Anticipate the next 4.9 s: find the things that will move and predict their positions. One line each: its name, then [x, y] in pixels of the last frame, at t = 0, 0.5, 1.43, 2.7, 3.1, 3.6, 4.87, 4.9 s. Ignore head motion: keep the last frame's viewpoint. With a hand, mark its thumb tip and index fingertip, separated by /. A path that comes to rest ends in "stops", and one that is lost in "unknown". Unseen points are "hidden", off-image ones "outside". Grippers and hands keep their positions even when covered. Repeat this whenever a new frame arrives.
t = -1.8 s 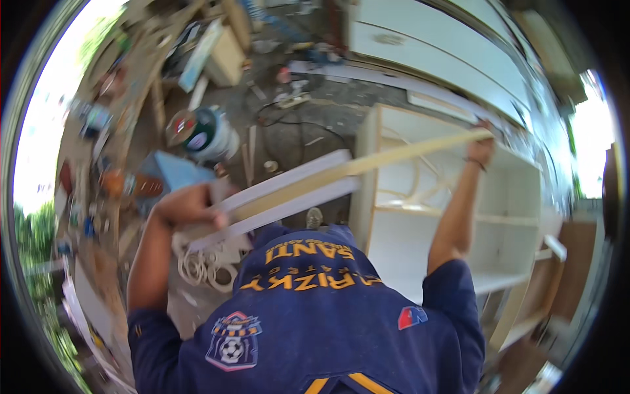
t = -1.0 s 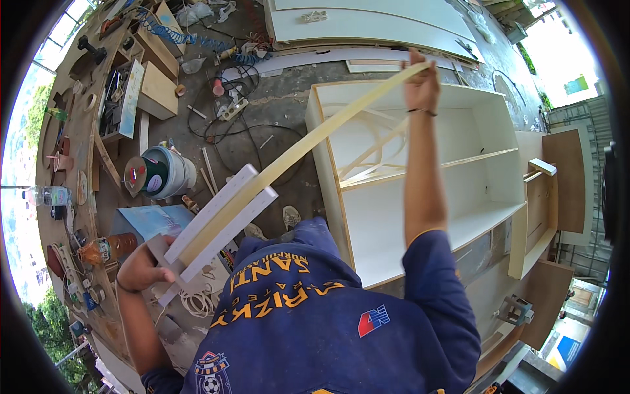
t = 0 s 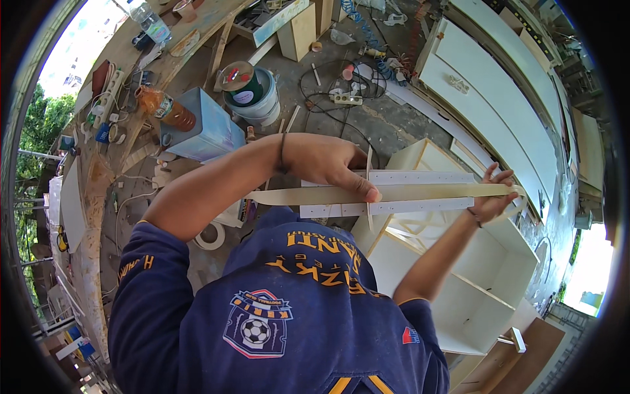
white channel-shaped gluing jig with crosspiece: [386, 194] [397, 182] [400, 184] [368, 153] [335, 142] [311, 144] [294, 146] [294, 146]
long cream edge-banding strip: [413, 192] [412, 177] [339, 191] [326, 176] [314, 150] [304, 148] [306, 142] [306, 142]
crusty plastic bottle of amber glue: [166, 108] [166, 108] [166, 108] [166, 108] [172, 98] [168, 118] [195, 134] [195, 134]
left hand: [371, 200]/[363, 185] [386, 192]/[378, 180] [266, 215]/[261, 203] [173, 119]/[145, 118] [178, 94]/[159, 84] [169, 132]/[201, 95] [180, 150]/[209, 111] [180, 149]/[209, 111]
right hand: [517, 198]/[512, 186] [470, 195]/[448, 154] [450, 181]/[433, 163] [427, 143]/[406, 118] [407, 130]/[384, 108] [383, 137]/[363, 118] [355, 143]/[332, 127] [355, 143]/[332, 127]

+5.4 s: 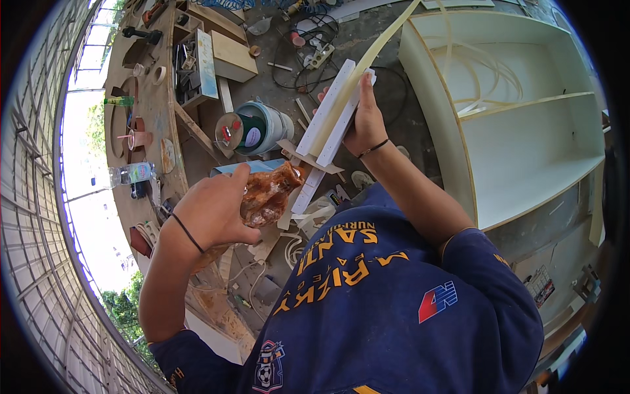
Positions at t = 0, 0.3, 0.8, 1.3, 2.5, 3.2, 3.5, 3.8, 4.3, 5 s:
white channel-shaped gluing jig with crosspiece: [327, 130] [327, 131] [327, 133] [326, 135] [322, 132] [313, 130] [327, 125] [342, 118] [345, 125] [379, 99]
long cream edge-banding strip: [333, 117] [333, 120] [332, 120] [332, 122] [329, 119] [319, 116] [335, 111] [349, 105] [350, 109] [388, 83]
crusty plastic bottle of amber glue: [246, 211] [244, 217] [238, 222] [234, 227] [200, 232] [178, 230] [169, 212] [190, 213] [209, 209] [208, 211]
left hand: [252, 232]/[239, 181] [252, 237]/[235, 186] [251, 239]/[231, 190] [257, 242]/[230, 188] [238, 241]/[182, 197] [224, 239]/[159, 200] [177, 209]/[153, 205] [193, 203]/[178, 215] [216, 201]/[200, 217] [377, 140]/[367, 132]
right hand: [372, 75]/[336, 83] [371, 74]/[338, 81] [370, 72]/[337, 80] [370, 72]/[332, 81] [362, 73]/[330, 79] [357, 72]/[324, 81] [370, 66]/[337, 72] [377, 59]/[348, 64] [382, 59]/[347, 67] [432, 45]/[384, 44]

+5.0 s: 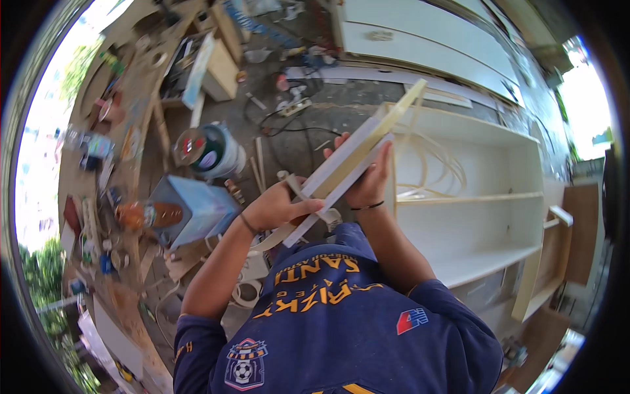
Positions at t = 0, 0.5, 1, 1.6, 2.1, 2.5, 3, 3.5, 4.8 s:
white channel-shaped gluing jig with crosspiece: [335, 175] [377, 184] [368, 168] [383, 181] [380, 153] [398, 157] [417, 152] [373, 184] [393, 157]
long cream edge-banding strip: [346, 165] [380, 174] [382, 156] [383, 170] [393, 142] [410, 148] [428, 145] [383, 175] [403, 149]
left hand: [323, 209]/[316, 198] [359, 208]/[347, 193] [355, 194]/[338, 187] [369, 201]/[355, 187] [381, 169]/[360, 166] [398, 180]/[376, 166] [407, 169]/[391, 159] [345, 203]/[339, 187] [380, 168]/[363, 165]
right hand: [395, 145]/[357, 131] [450, 144]/[438, 130] [444, 152]/[416, 143] [487, 135]/[481, 126] [456, 128]/[425, 104] [462, 119]/[446, 105] [481, 119]/[469, 105] [505, 134]/[496, 121] [459, 126]/[440, 107]

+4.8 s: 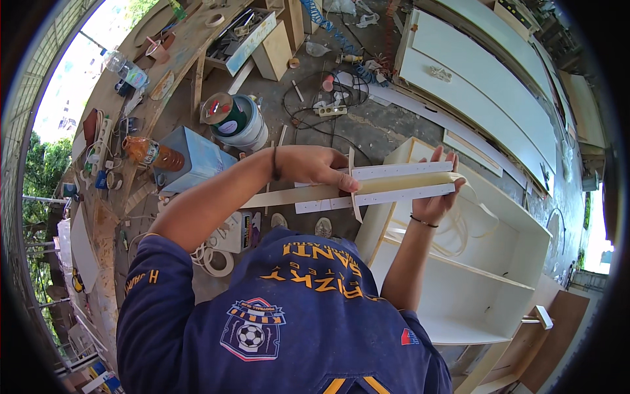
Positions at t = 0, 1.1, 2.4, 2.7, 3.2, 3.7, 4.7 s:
white channel-shaped gluing jig with crosspiece: [376, 187] [384, 189] [419, 185] [405, 184] [391, 205] [366, 204] [380, 215]
long cream edge-banding strip: [394, 184] [402, 184] [406, 191] [420, 179] [406, 198] [387, 200] [400, 211]
left hand: [353, 191]/[345, 184] [357, 199]/[355, 184] [242, 223]/[246, 200] [379, 191]/[376, 180] [363, 215]/[366, 203] [338, 213]/[344, 200] [351, 221]/[357, 212]
right hand: [466, 185]/[454, 157] [481, 182]/[468, 154] [498, 169]/[488, 151] [492, 164]/[481, 143] [498, 180]/[493, 163] [476, 193]/[463, 164] [493, 207]/[487, 188]

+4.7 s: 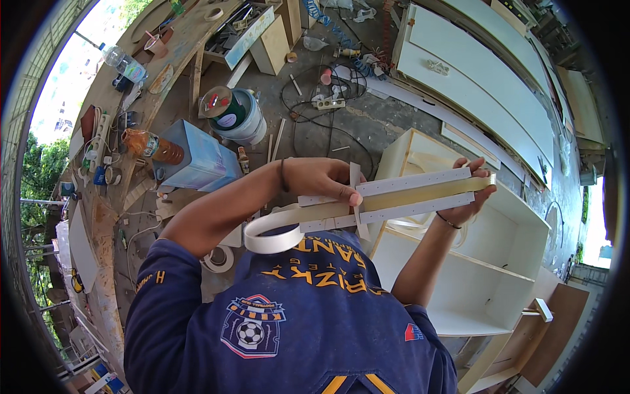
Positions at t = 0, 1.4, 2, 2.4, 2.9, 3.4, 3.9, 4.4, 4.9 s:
white channel-shaped gluing jig with crosspiece: [386, 200] [418, 169] [418, 172] [384, 180] [380, 184] [382, 191] [360, 199] [375, 200] [333, 206]
long cream edge-banding strip: [404, 197] [368, 166] [432, 169] [418, 181] [400, 185] [403, 192] [409, 202] [399, 198] [397, 204]
left hand: [358, 203]/[363, 196] [270, 202]/[280, 208] [388, 175]/[377, 172] [351, 181]/[349, 176] [349, 186]/[340, 180] [353, 194]/[340, 190] [325, 202]/[324, 198] [347, 204]/[336, 198] [298, 205]/[298, 199]
right hand: [495, 192]/[489, 174] [496, 179]/[488, 158] [505, 173]/[494, 152] [534, 188]/[530, 171] [485, 187]/[472, 150] [479, 192]/[474, 171] [544, 204]/[533, 175] [480, 197]/[475, 177] [541, 196]/[533, 175]

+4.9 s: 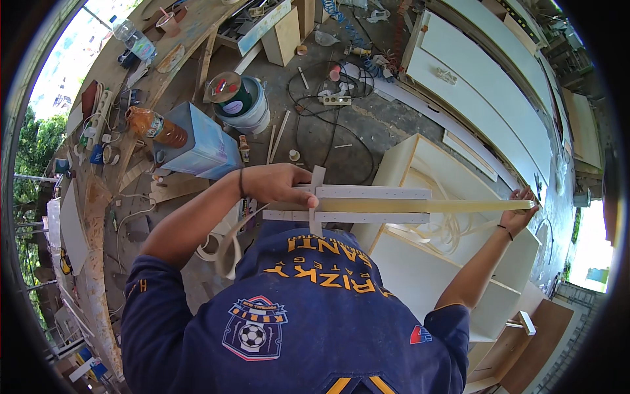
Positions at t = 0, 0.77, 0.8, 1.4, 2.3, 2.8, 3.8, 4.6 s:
white channel-shaped gluing jig with crosspiece: [348, 205] [395, 208] [393, 207] [400, 187] [419, 193] [405, 192] [414, 213] [370, 225]
long cream edge-banding strip: [399, 206] [412, 205] [408, 204] [416, 182] [418, 194] [416, 190] [425, 213] [413, 237]
left hand: [316, 201]/[310, 195] [362, 207]/[352, 210] [361, 206]/[351, 210] [382, 184]/[369, 192] [341, 192]/[336, 194] [363, 174]/[360, 174] [402, 211]/[386, 205] [327, 224]/[334, 208]
right hand: [538, 212]/[532, 192] [485, 212]/[482, 197] [486, 212]/[483, 197] [482, 223]/[467, 177] [498, 200]/[489, 178] [486, 194]/[476, 172] [484, 223]/[482, 213] [523, 255]/[524, 240]

